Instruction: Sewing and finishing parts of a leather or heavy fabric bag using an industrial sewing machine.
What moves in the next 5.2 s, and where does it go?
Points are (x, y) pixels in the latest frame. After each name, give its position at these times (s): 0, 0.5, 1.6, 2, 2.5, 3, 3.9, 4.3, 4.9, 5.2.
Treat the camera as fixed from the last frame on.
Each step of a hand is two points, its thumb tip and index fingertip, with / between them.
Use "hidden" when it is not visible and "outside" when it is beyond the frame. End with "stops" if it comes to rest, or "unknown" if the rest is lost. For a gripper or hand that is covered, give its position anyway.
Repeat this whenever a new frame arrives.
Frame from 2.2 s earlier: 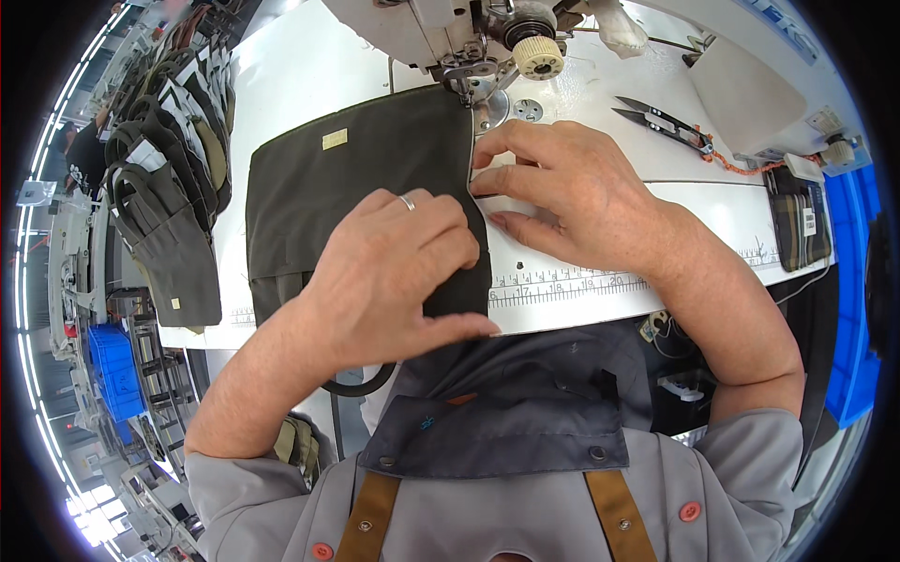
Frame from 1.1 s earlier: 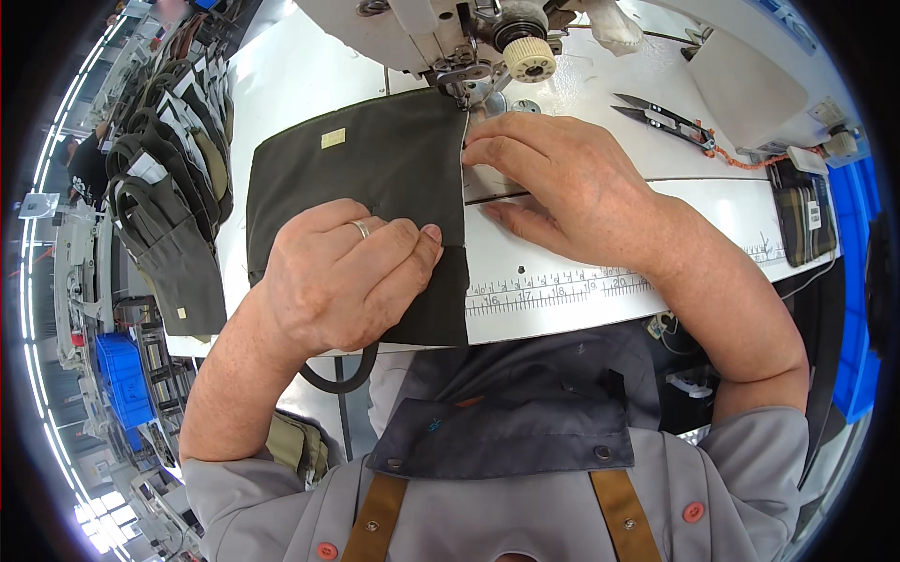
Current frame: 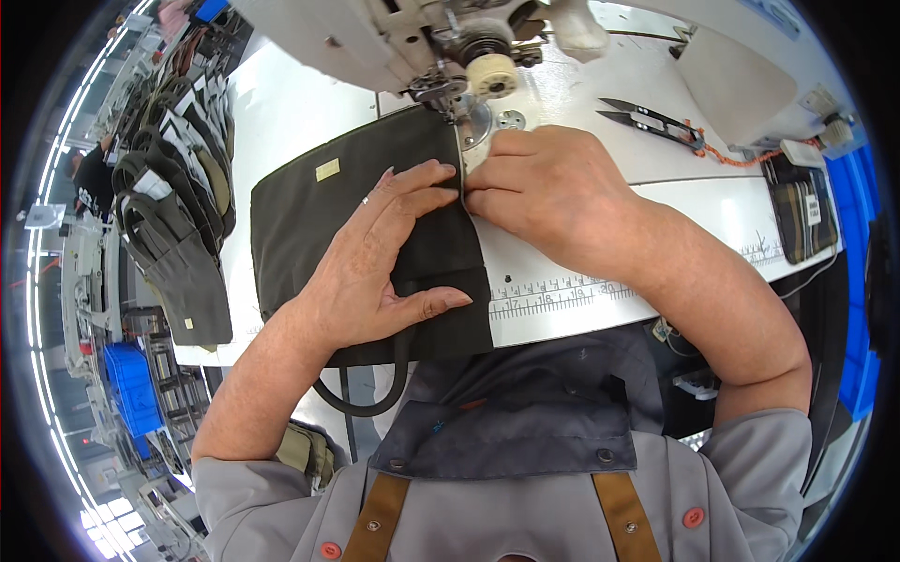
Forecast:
dark olive fabric tote bag: (368, 232) (364, 223) (363, 188) (361, 167) (352, 134) (349, 121) (353, 266) (341, 269) (213, 474) (220, 472)
left hand: (463, 294)/(456, 195) (445, 256)/(454, 172) (430, 220)/(451, 176) (430, 196)/(450, 158) (417, 140)/(437, 116) (406, 122)/(436, 109) (424, 375)/(420, 290) (363, 414)/(330, 409) (151, 492)/(176, 489) (169, 490)/(194, 487)
right hand: (499, 222)/(501, 211) (498, 204)/(490, 191) (500, 197)/(503, 190) (497, 198)/(484, 169) (505, 196)/(486, 160) (509, 193)/(489, 158) (510, 148)/(502, 138) (501, 140)/(495, 127) (534, 120)/(527, 112) (538, 105)/(531, 99)

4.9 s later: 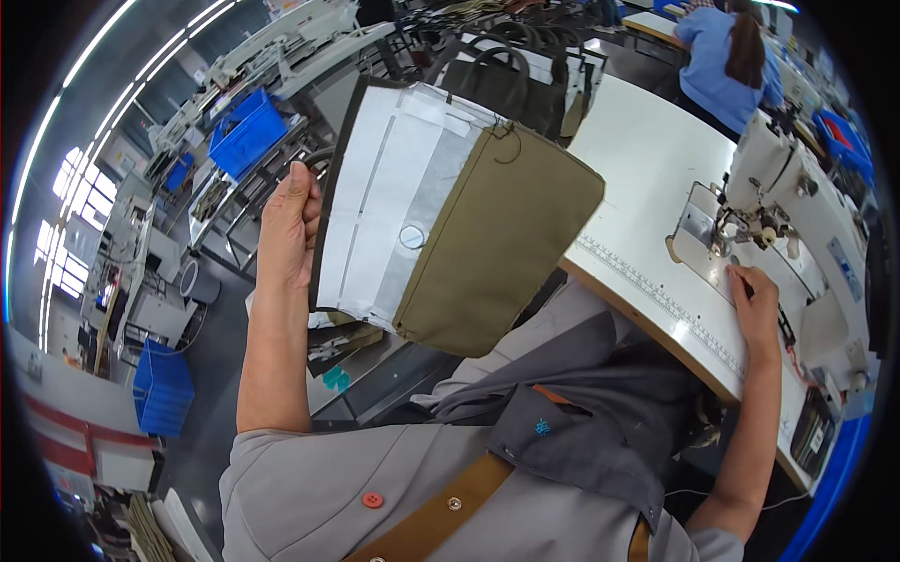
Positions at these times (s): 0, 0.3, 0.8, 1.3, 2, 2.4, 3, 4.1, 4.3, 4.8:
dark olive fabric tote bag: (450, 218) (389, 231) (290, 253) (331, 271) (360, 279) (360, 279) (360, 279) (360, 279) (360, 279) hidden
dark olive fabric tote bag: (506, 96) (506, 96) (506, 96) (506, 96) (506, 96) (491, 141) (490, 120) (509, 142) (495, 154) (542, 219)
left hand: (291, 161)/(309, 193) (277, 189)/(293, 217) (225, 225)/(241, 233) (289, 267)/(285, 267) (456, 127)/(448, 119) (540, 117)/(518, 80) (492, 71)/(467, 62) (538, 121)/(524, 103) (503, 132)/(490, 113) (563, 182)/(547, 134)
right hand: (734, 275)/(732, 269) (737, 272)/(734, 267) (755, 275)/(751, 265) (761, 279)/(758, 271) (745, 289)/(740, 278) (741, 294)/(737, 285) (734, 291)/(732, 280) (565, 107)/(547, 100) (559, 112)/(536, 120) (546, 159)/(547, 146)

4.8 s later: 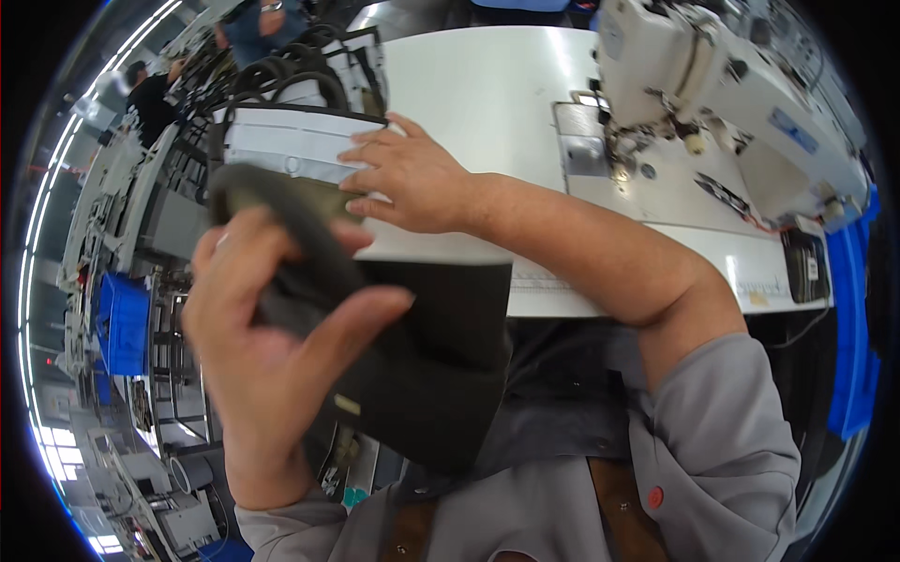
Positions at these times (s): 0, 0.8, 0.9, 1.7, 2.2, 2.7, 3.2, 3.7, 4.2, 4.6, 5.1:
dark olive fabric tote bag: (401, 351) (501, 245) (501, 240) (496, 249) (503, 245) (512, 221) (511, 214) (509, 209) (507, 203) (507, 210) (507, 201)
left hand: (392, 297)/(328, 239) (568, 168)/(542, 157) (584, 205)/(560, 188) (574, 203)/(555, 195) (581, 238)/(589, 200) (594, 211)/(593, 163) (590, 203)/(592, 155) (590, 204)/(591, 155) (588, 200)/(588, 151) (586, 213)/(592, 158) (586, 203)/(586, 150)
right hand: (364, 199)/(357, 179) (657, 231)/(649, 208) (676, 220)/(669, 196) (645, 235)/(636, 203) (617, 224)/(612, 203) (618, 209)/(613, 178) (619, 204)/(615, 174) (669, 138)/(655, 152) (673, 125)/(653, 138) (671, 124)/(649, 133) (664, 134)/(642, 146)

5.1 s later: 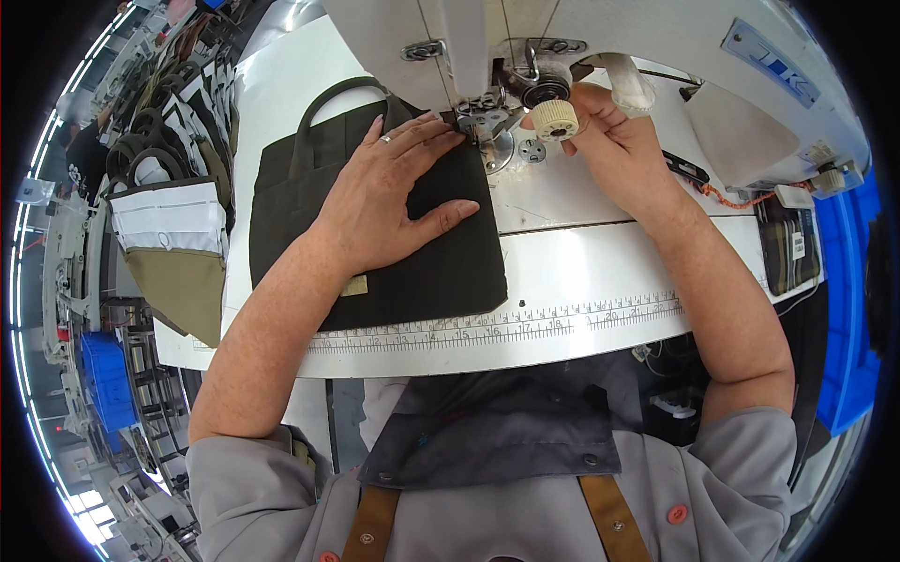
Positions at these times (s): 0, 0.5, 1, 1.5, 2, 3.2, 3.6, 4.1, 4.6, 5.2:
dark olive fabric tote bag: (374, 215) (381, 211) (388, 218) (380, 220) (380, 219) (371, 210) (366, 189) (366, 175) (367, 176) (350, 180)
black thread snips with orange cord: (683, 167) (659, 156) (639, 147) (517, 169) (508, 173) (534, 216) (534, 201) (546, 205) (537, 253) (523, 271)
left hand: (462, 203)/(455, 134) (448, 323)/(471, 277) (349, 203)/(334, 205) (426, 214)/(406, 198) (428, 225)/(433, 206) (462, 265)/(474, 187) (465, 247)/(476, 174) (456, 243)/(460, 193) (446, 222)/(452, 211) (464, 248)/(464, 220)
right hand: (545, 95)/(527, 115) (602, 132)/(613, 111) (643, 158)/(651, 133) (521, 164)/(502, 145) (512, 179)/(503, 163) (531, 212)/(503, 183) (534, 205)/(496, 166) (543, 197)/(514, 183) (526, 231)/(511, 217) (520, 240)/(497, 222)

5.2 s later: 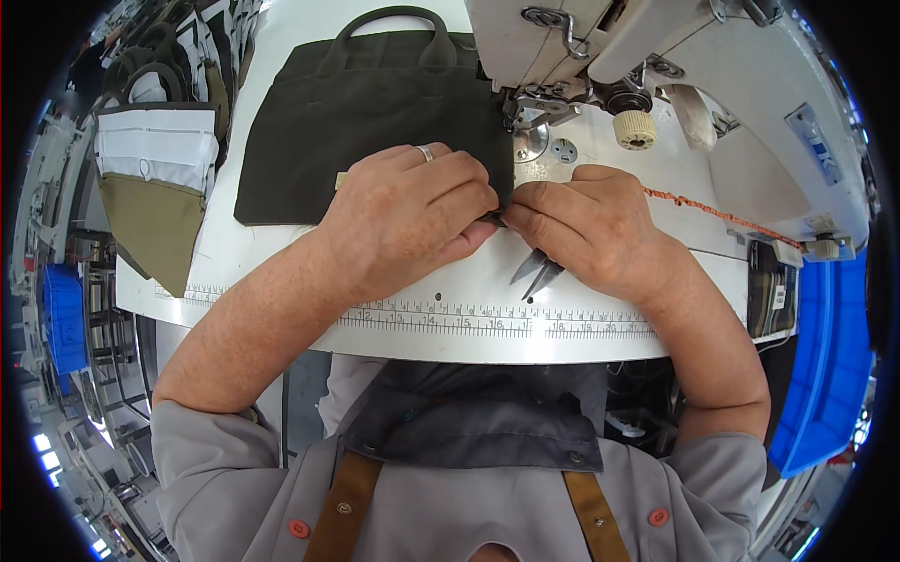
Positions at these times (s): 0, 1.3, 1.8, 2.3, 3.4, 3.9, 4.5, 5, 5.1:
dark olive fabric tote bag: (373, 133) (390, 133) (384, 130) (385, 122) (354, 179) (358, 216) (374, 243) (385, 234) (394, 235)
black thread snips with orange cord: (543, 267) (573, 246) (557, 241) (558, 251) (555, 189) (551, 193) (551, 179) (616, 143) (661, 169)
left hand: (476, 231)/(488, 202) (476, 233)/(486, 224) (462, 220)/(491, 196) (438, 230)/(487, 211) (475, 178)/(499, 129) (474, 201)/(501, 140) (507, 182)/(491, 121) (520, 172)/(487, 102) (518, 208)/(493, 119)
right hand: (535, 235)/(519, 212) (531, 241)/(522, 213) (534, 217)/(524, 204) (525, 232)/(522, 217) (543, 199)/(522, 143) (537, 198)/(519, 141) (543, 191)/(527, 145) (589, 147)/(604, 107) (620, 152)/(634, 112)

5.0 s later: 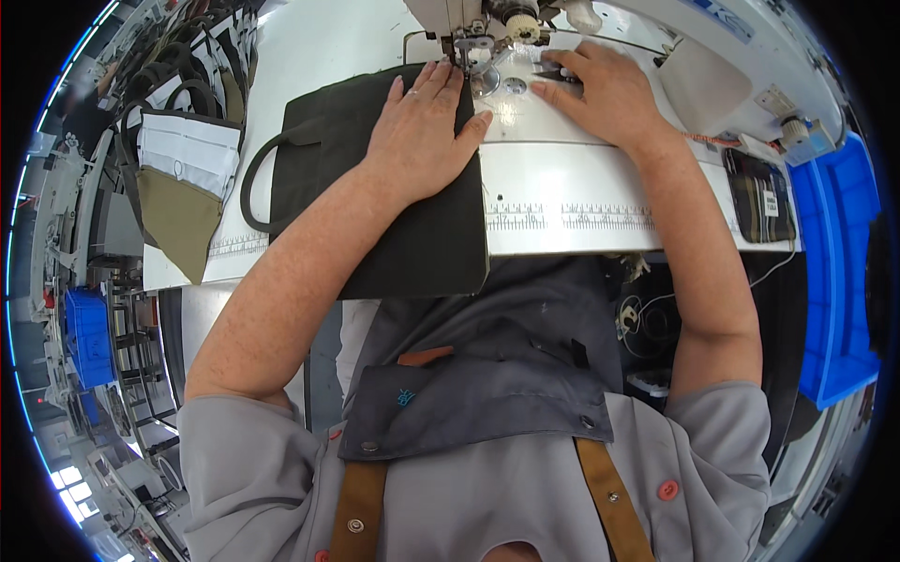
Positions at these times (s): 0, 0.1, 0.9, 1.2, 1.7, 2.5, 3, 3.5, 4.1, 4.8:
dark olive fabric tote bag: (380, 183) (386, 178) (385, 197) (387, 193) (380, 180) (373, 100) (371, 64) (367, 55) (369, 53) (346, 89)
black thread snips with orange cord: (560, 74) (594, 78) stops
left hand: (483, 113)/(449, 67) (484, 139)/(454, 76) (457, 289)/(464, 269) (446, 283)/(464, 263) (450, 276)/(462, 226) (454, 136)/(458, 88) (443, 84)/(439, 62) (445, 107)/(456, 93) (446, 100)/(456, 87) (440, 103)/(458, 84)
right hand: (543, 87)/(551, 54) (563, 80)/(567, 46) (479, 271)/(484, 305) (482, 291)/(488, 305) (506, 271)/(500, 259) (495, 160)/(500, 151) (481, 121)/(480, 107) (484, 117)/(479, 95) (494, 117)/(486, 93) (484, 113)/(480, 95)

